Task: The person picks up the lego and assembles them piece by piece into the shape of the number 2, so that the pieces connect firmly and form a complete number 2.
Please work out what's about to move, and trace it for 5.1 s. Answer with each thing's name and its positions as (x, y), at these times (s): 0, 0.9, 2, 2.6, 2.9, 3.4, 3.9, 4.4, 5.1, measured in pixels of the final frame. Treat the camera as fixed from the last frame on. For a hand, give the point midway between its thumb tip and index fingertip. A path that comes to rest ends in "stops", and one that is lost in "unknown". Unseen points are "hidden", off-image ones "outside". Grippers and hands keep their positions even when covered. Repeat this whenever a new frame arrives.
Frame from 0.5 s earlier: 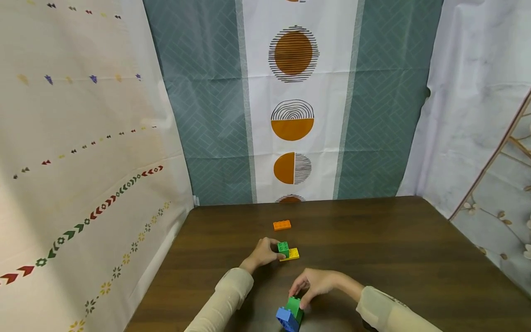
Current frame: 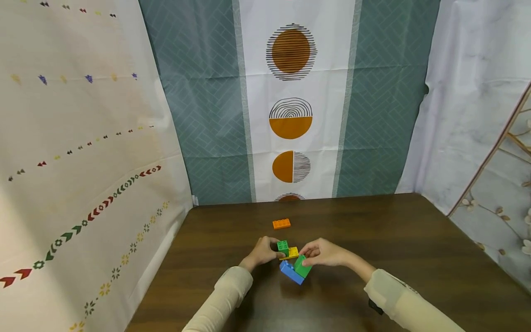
blue and green lego piece: (295, 270) (288, 240) (286, 240) (286, 239) (287, 238) stops
left hand: (281, 251) (282, 253) (282, 249) (283, 244) (284, 240) stops
right hand: (299, 261) (286, 233) (282, 234) (283, 234) (283, 234) (283, 229) (298, 219) (286, 223) (280, 226)

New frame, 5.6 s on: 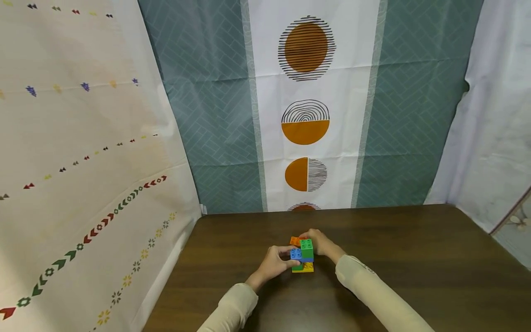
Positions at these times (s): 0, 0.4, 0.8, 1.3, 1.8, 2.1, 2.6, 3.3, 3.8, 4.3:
flat orange lego brick: (297, 242) (305, 237) (309, 230) (301, 237) (299, 244) stops
right hand: (298, 245) (307, 242) (309, 232) (302, 236) (300, 243) (300, 245) (302, 244) (302, 244) (301, 245) (302, 240)

